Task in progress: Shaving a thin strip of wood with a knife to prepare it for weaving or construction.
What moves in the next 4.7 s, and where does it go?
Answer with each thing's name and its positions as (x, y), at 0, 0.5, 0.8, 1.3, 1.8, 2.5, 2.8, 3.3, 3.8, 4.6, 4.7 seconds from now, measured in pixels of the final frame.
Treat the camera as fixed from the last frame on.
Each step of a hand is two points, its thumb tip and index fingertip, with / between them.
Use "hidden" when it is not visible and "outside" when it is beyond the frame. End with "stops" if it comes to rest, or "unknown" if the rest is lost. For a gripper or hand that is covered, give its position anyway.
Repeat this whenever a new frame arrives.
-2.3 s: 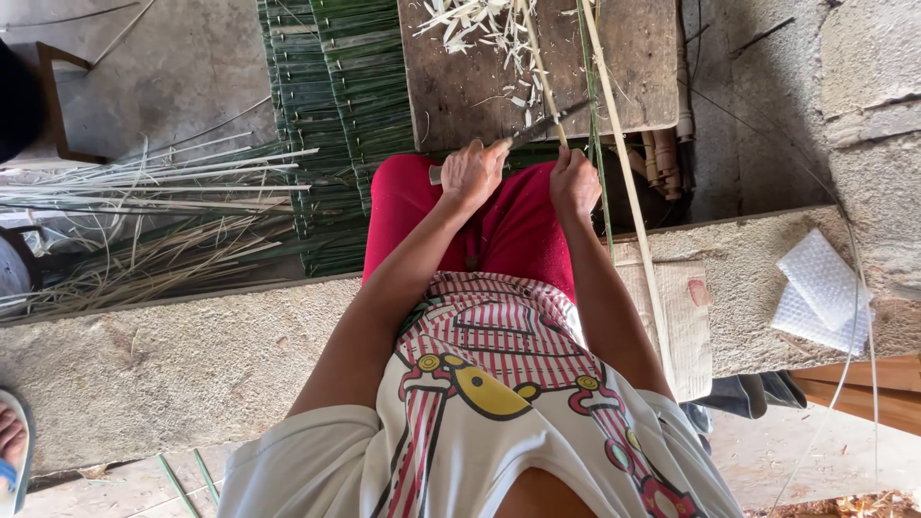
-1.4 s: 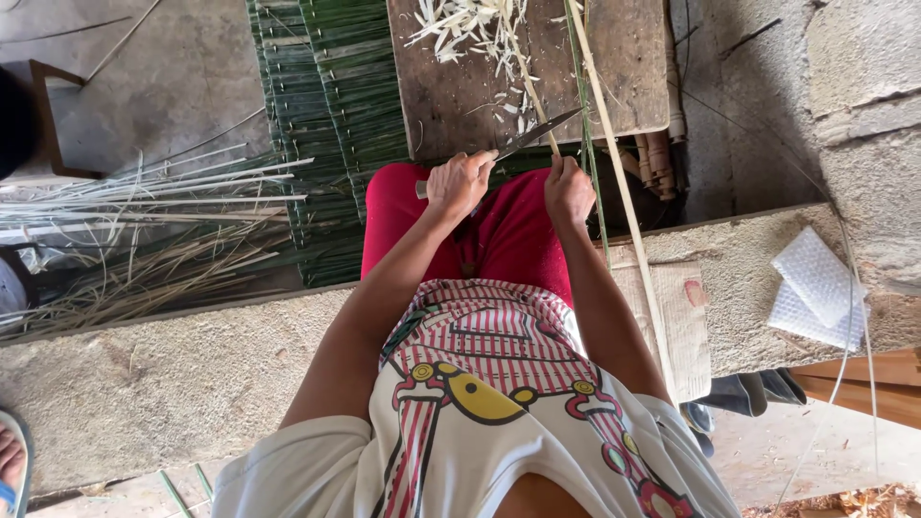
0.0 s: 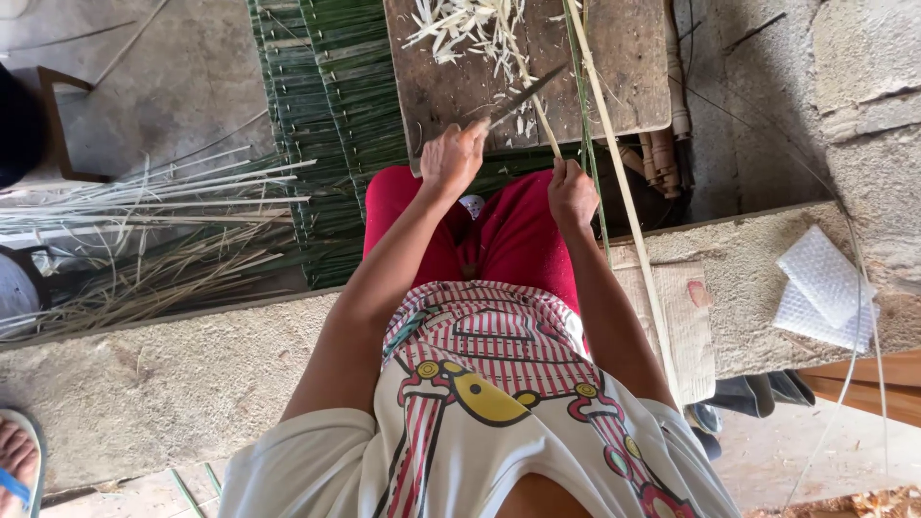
long-bladed knife: (495, 117) (497, 155) (489, 129) (478, 123) (478, 129) (505, 161) (466, 121) (472, 143) (496, 176) (565, 159) (565, 160)
thin pale wood strip: (530, 86) (521, 82) (524, 78) (527, 85) (528, 85) (529, 88) (526, 89) (529, 92) (541, 90) (542, 140) (543, 139)
left hand: (480, 136)/(487, 127) (485, 172)/(493, 161) (474, 147)/(479, 135) (467, 144)/(473, 134) (464, 148)/(469, 137) (487, 175)/(492, 165) (458, 136)/(462, 124) (472, 151)/(475, 144) (492, 181)/(490, 172) (553, 173)/(553, 170) (555, 174)/(555, 172)
right hand: (559, 157)/(558, 175) (555, 159)/(558, 176) (556, 157)/(559, 173) (557, 156)/(560, 174) (557, 157)/(561, 177) (559, 157)/(562, 176) (556, 157)/(562, 176) (557, 158)/(562, 176) (569, 165)/(570, 160) (561, 198)/(560, 187) (565, 198)/(562, 190)

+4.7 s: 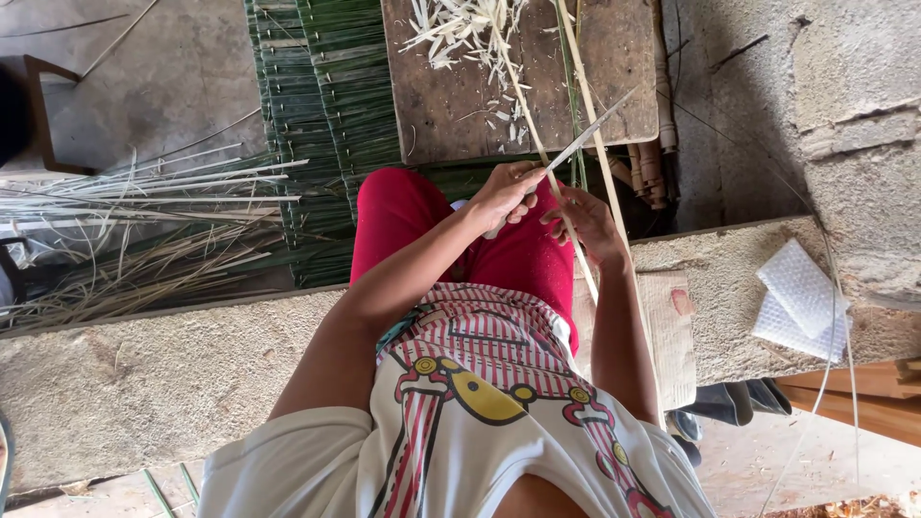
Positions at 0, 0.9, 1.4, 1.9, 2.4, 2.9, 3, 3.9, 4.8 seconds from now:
long-bladed knife: (557, 160) (497, 137) (472, 151) (473, 153) (473, 155) (470, 158) (469, 157) (461, 115) (472, 148)
thin pale wood strip: (535, 138) (522, 102) stops
left hand: (546, 173)/(546, 171) (484, 154)/(487, 145) (462, 163)/(468, 154) (463, 168)/(468, 157) (460, 168)/(466, 157) (459, 169)/(463, 162) (458, 169)/(462, 161) (461, 126)/(462, 123) (464, 157)/(467, 156)
right hand: (556, 196)/(552, 189) (545, 187)/(538, 192) stops

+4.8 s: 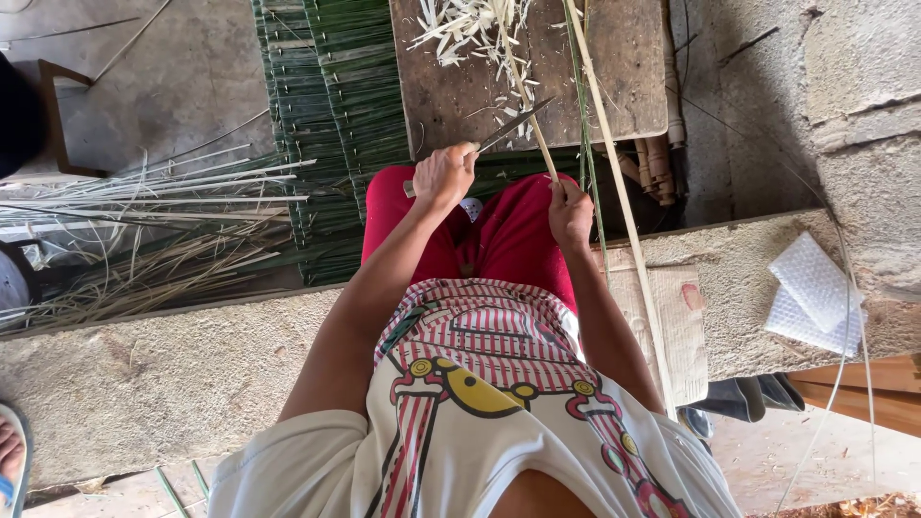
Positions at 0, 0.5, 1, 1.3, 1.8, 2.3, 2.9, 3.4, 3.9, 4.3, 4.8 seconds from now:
long-bladed knife: (482, 145) (469, 91) (480, 144) (463, 108) (482, 155) (478, 156) (470, 116) (484, 156) (485, 156) (483, 127) (484, 152)
left hand: (474, 154)/(477, 154) (459, 108)/(465, 101) (475, 153)/(479, 150) (457, 126)/(464, 121) (470, 166)/(476, 161) (470, 166)/(473, 161) (465, 132)/(464, 125) (476, 164)/(476, 161) (476, 167)/(477, 163) (479, 145)/(477, 138) (477, 162)/(480, 160)

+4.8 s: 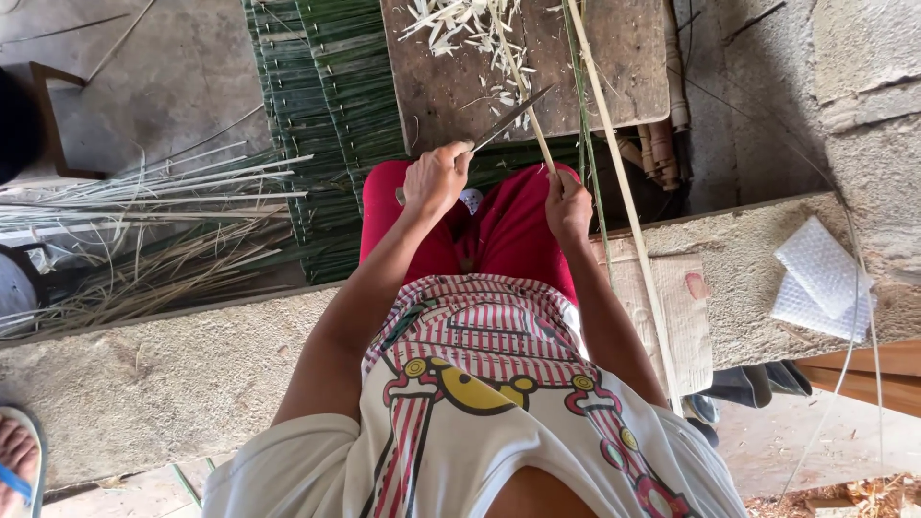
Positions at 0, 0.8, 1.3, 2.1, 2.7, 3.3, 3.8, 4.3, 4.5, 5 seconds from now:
long-bladed knife: (478, 142) (456, 93) (465, 133) (450, 103) (446, 115) (476, 151) (447, 99) (479, 150) (477, 153) (478, 129)
left hand: (471, 154)/(474, 151) (448, 113)/(450, 96) (460, 147)/(464, 134) (443, 119)/(447, 105) (442, 129)/(448, 117) (466, 159)/(471, 154) (444, 112)/(442, 95) (477, 158)/(477, 153) (471, 160)/(470, 157) (476, 140)/(482, 131)

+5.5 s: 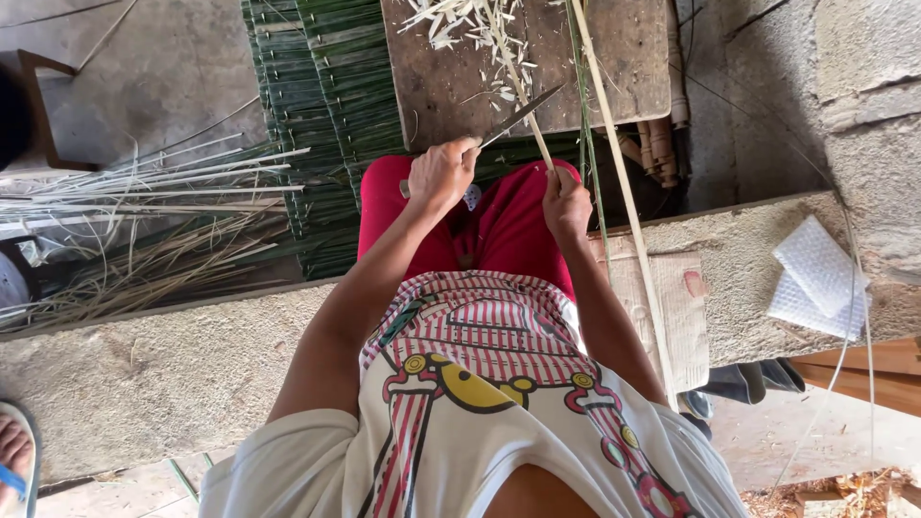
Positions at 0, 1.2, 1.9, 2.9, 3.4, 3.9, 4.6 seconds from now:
long-bladed knife: (485, 140) (483, 134) (485, 126) (462, 104) (488, 144) (481, 151) (493, 143)
left hand: (476, 150)/(479, 147) (473, 144)/(477, 138) (473, 140)/(476, 137) (458, 119)/(464, 115) (474, 154)/(480, 150) (469, 164)/(473, 156) (479, 161)/(481, 146)

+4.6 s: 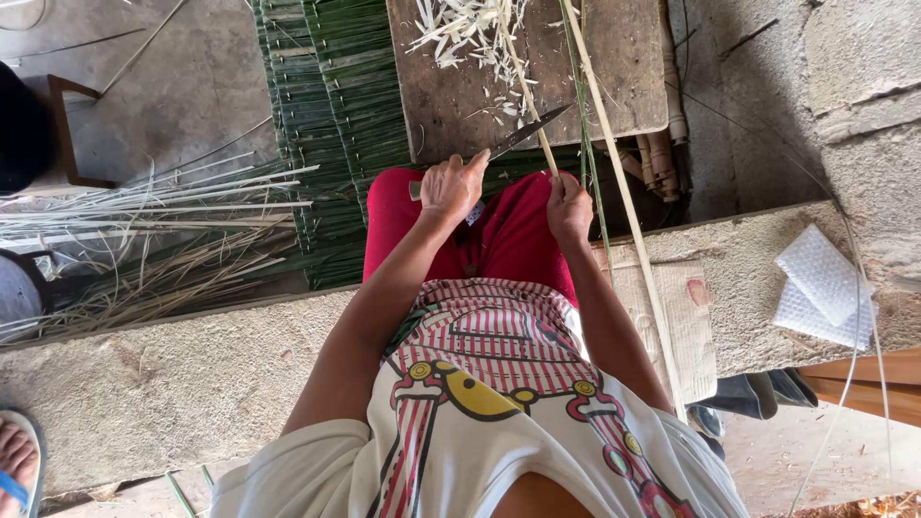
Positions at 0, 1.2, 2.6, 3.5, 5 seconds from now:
long-bladed knife: (495, 151) (493, 147) (460, 102) (485, 154) (500, 151)
left hand: (482, 169)/(484, 154) (480, 161)/(484, 153) (451, 117)/(456, 105) (473, 166)/(478, 157) (488, 169)/(491, 152)

